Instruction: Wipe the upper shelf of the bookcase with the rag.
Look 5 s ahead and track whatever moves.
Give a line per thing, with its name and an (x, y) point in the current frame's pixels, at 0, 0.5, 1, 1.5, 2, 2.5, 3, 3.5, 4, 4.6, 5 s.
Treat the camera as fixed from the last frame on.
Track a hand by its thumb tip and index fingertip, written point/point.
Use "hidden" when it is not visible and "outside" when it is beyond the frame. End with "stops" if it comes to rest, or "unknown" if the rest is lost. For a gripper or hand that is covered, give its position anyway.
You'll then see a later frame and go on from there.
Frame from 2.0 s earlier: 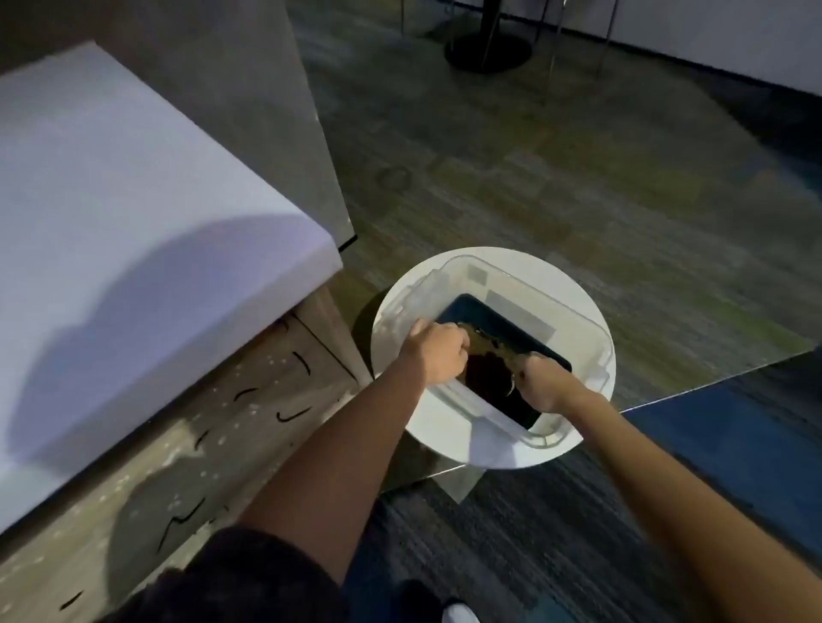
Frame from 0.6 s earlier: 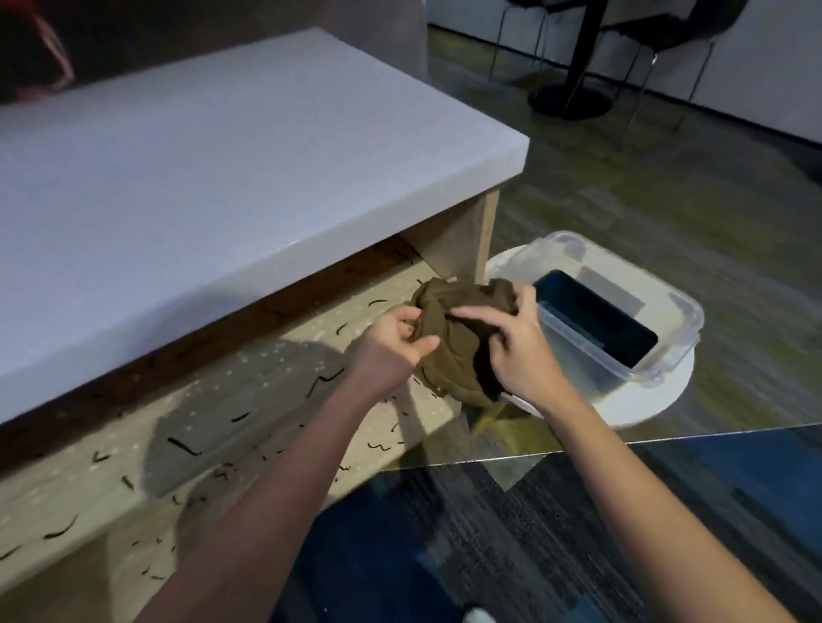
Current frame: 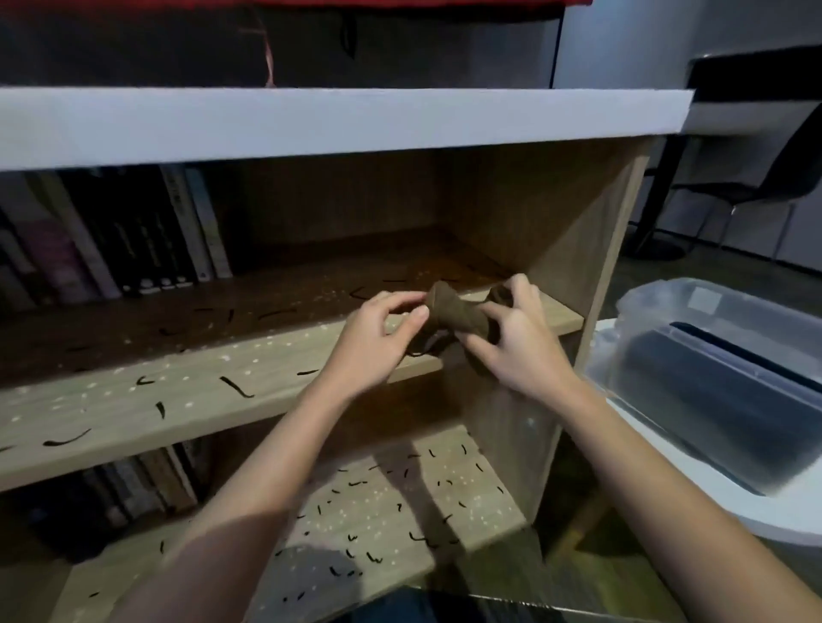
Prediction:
olive-brown rag: (457, 321) (465, 299) (422, 298) (408, 343) (411, 332) (399, 318) (387, 364) (492, 265) (457, 280) (451, 310) (464, 322)
left hand: (425, 306)/(431, 294) (374, 320)/(372, 295) (364, 314)/(366, 289) (364, 319)/(371, 298) (354, 360)/(350, 325) (361, 376)/(345, 336) (361, 379)/(346, 336) (433, 355)/(406, 313) (438, 359)/(402, 313) (423, 331)/(415, 296) (400, 328)/(404, 317)
right hand: (459, 331)/(466, 313) (482, 306)/(472, 285) (436, 304)/(419, 283) (434, 340)/(405, 330) (432, 322)/(406, 312) (422, 309)/(395, 300) (417, 347)/(385, 342) (503, 274)/(492, 249) (478, 269)/(453, 262) (473, 300)/(446, 294) (492, 315)/(465, 305)

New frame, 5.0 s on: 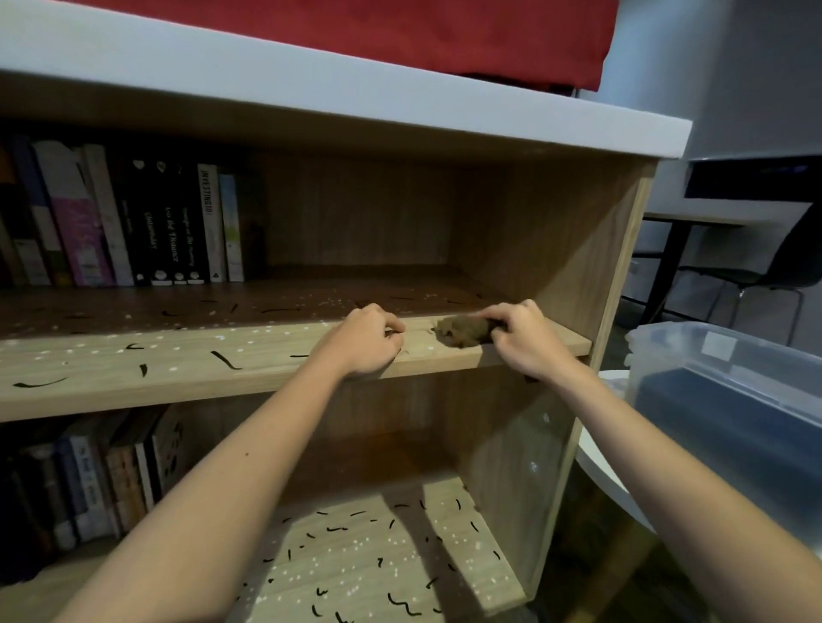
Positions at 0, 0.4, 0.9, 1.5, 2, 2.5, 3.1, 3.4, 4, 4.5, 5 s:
olive-brown rag: (467, 331) (461, 341) (491, 281) (427, 290) (420, 296) (394, 315) (353, 338) (360, 303) (335, 350) (360, 344) (359, 323)
left hand: (401, 330)/(406, 323) (401, 333)/(407, 331) (426, 333)/(398, 318) (423, 331)/(397, 317) (363, 324)/(358, 304) (325, 319)/(338, 300) (288, 337)/(298, 339) (286, 342)/(299, 336) (292, 347)/(300, 334) (296, 346)/(304, 332) (295, 341)/(306, 338)
right hand: (496, 325)/(469, 314) (489, 334)/(460, 326) (497, 284)/(493, 273) (441, 289)/(425, 283) (445, 288)/(416, 281) (418, 307)/(392, 295) (370, 331)/(353, 321) (370, 295)/(355, 287) (364, 334)/(334, 329) (386, 333)/(360, 331) (378, 308)/(350, 305)

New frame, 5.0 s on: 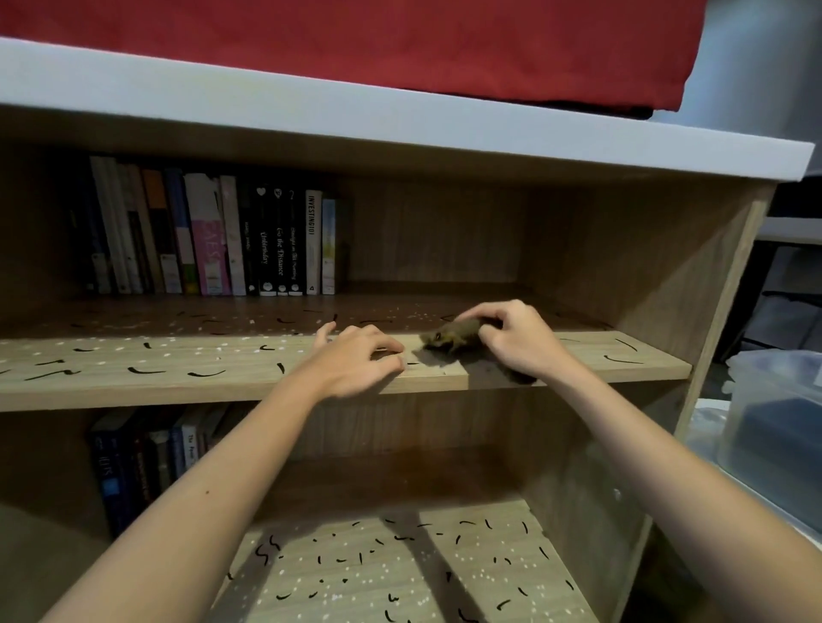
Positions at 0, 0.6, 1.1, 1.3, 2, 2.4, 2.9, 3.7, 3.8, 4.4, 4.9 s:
olive-brown rag: (461, 335) (487, 282) (429, 295) (428, 293) (404, 316) (402, 346) (416, 349) (393, 381) (400, 378) (375, 335) (330, 327)
left hand: (404, 350)/(408, 347) (408, 337)/(371, 323) (405, 336)/(376, 328) (406, 334)/(375, 325) (391, 311)/(379, 315) (339, 322)/(346, 317) (350, 344)/(360, 334) (313, 402)/(327, 355) (312, 404)/(328, 355) (285, 386)/(297, 342) (264, 348)/(276, 338)
right hand: (480, 322)/(453, 318) (499, 280)/(487, 270) (439, 282)/(422, 282) (439, 293)/(435, 286) (406, 313)/(389, 314) (429, 331)/(393, 326) (438, 360)/(421, 327) (419, 407)/(398, 372) (412, 427)/(389, 390) (397, 369)/(376, 331) (345, 321)/(319, 318)

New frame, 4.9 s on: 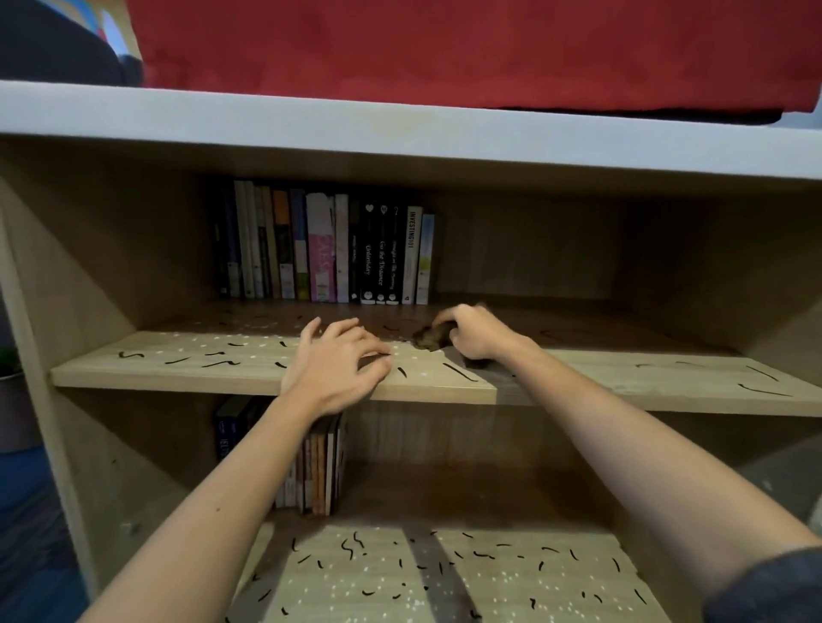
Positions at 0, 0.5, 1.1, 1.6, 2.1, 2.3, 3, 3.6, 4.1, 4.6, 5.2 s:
olive-brown rag: (438, 337) (422, 352) (437, 377) (448, 413) (461, 438) (453, 386) (446, 380) (434, 339) (423, 308) (365, 345) (378, 374)
left hand: (393, 353)/(393, 344) (397, 371)/(394, 349) (391, 370)/(397, 359) (397, 372)/(399, 359) (395, 370)/(398, 358) (394, 370)/(397, 358) (391, 371)/(397, 359) (385, 362)/(392, 361) (330, 337)/(340, 334) (317, 329)/(332, 320) (326, 339)/(345, 345)
right hand: (454, 331)/(427, 327) (448, 342)/(413, 342) (469, 358)/(431, 365) (468, 422)/(432, 409) (483, 470)/(459, 436) (469, 430)/(444, 404) (462, 404)/(442, 385) (461, 355)/(435, 329) (437, 308)/(422, 295) (383, 334)/(353, 339) (405, 360)/(368, 363)

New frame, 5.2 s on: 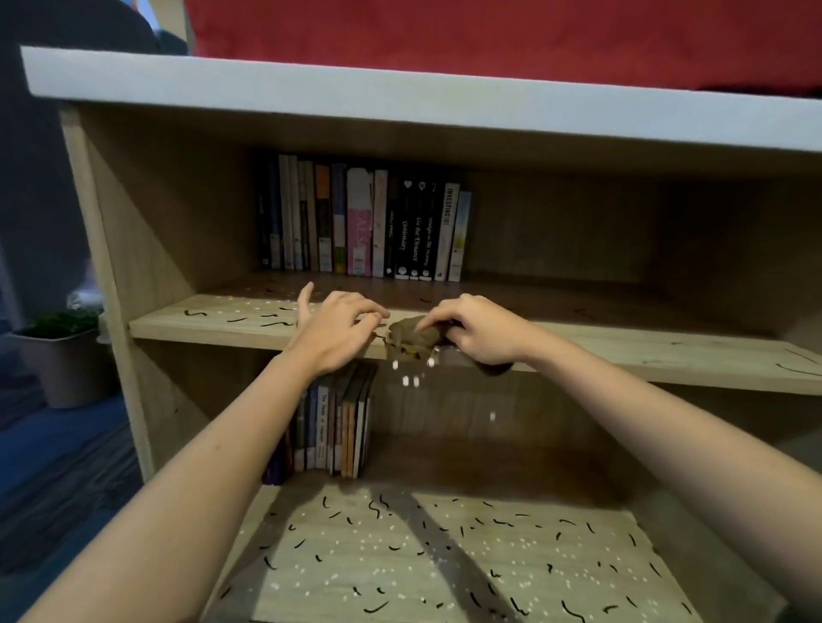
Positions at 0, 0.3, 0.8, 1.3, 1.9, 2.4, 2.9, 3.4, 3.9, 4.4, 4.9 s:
olive-brown rag: (423, 338) (436, 329) (452, 356) (432, 396) (449, 320) (494, 267) (474, 289) (437, 330) (437, 324) (421, 338) (438, 345)
left hand: (375, 304)/(390, 311) (373, 349)/(375, 318) (368, 363)/(374, 329) (368, 363)/(375, 331) (368, 335)/(375, 337) (422, 291)/(410, 311) (412, 293)/(411, 296) (386, 283)/(409, 274) (358, 353)/(362, 313) (352, 354)/(363, 324) (351, 354)/(358, 320)
right hand: (449, 325)/(413, 327) (466, 330)/(432, 307) (468, 405)/(443, 372) (464, 423)/(442, 392) (472, 339)/(458, 306) (510, 263)/(501, 247) (483, 277)/(470, 271) (456, 321)/(431, 315) (455, 361)/(437, 334) (440, 369)/(420, 347) (454, 373)/(434, 348)

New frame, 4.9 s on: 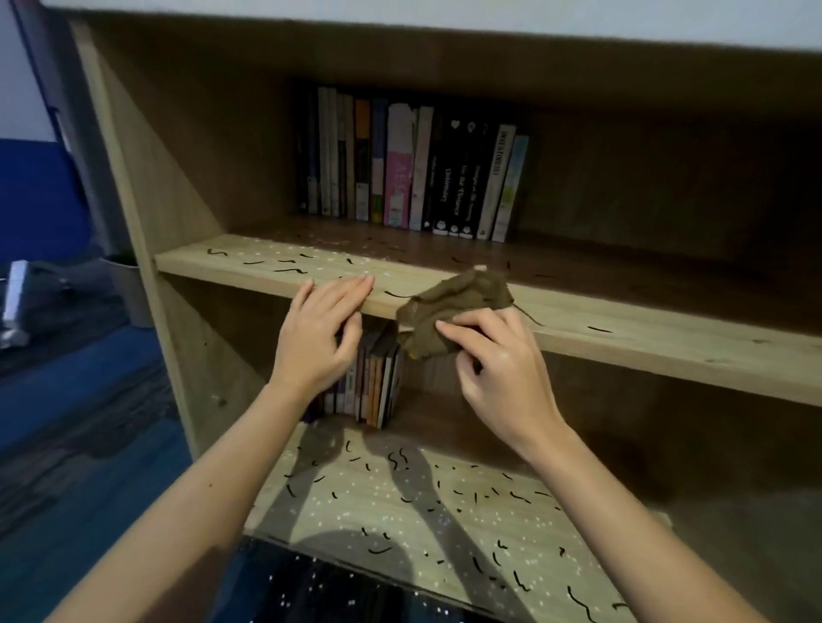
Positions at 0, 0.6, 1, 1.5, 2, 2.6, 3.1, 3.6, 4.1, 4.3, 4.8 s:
olive-brown rag: (450, 311) (399, 228) (387, 245) (375, 256) (371, 284) (368, 321) (357, 300) (304, 238) (337, 231) (301, 245) (337, 245)
left hand: (358, 310)/(372, 274) (308, 235)/(327, 226) (303, 242)/(322, 234) (305, 243)/(327, 243) (293, 301)/(301, 256) (286, 298)/(303, 257) (281, 297)/(303, 257) (256, 246)/(279, 224) (229, 226)/(242, 201) (231, 228)/(245, 202) (230, 228)/(250, 213)
right hand: (464, 344)/(445, 314) (405, 225)/(399, 204) (404, 239)/(385, 240) (405, 244)/(367, 239) (399, 310)/(363, 283) (382, 364)/(352, 333) (372, 341)/(353, 311) (335, 254)/(308, 224) (347, 226)/(334, 227) (324, 237)/(288, 236) (361, 239)/(327, 226)

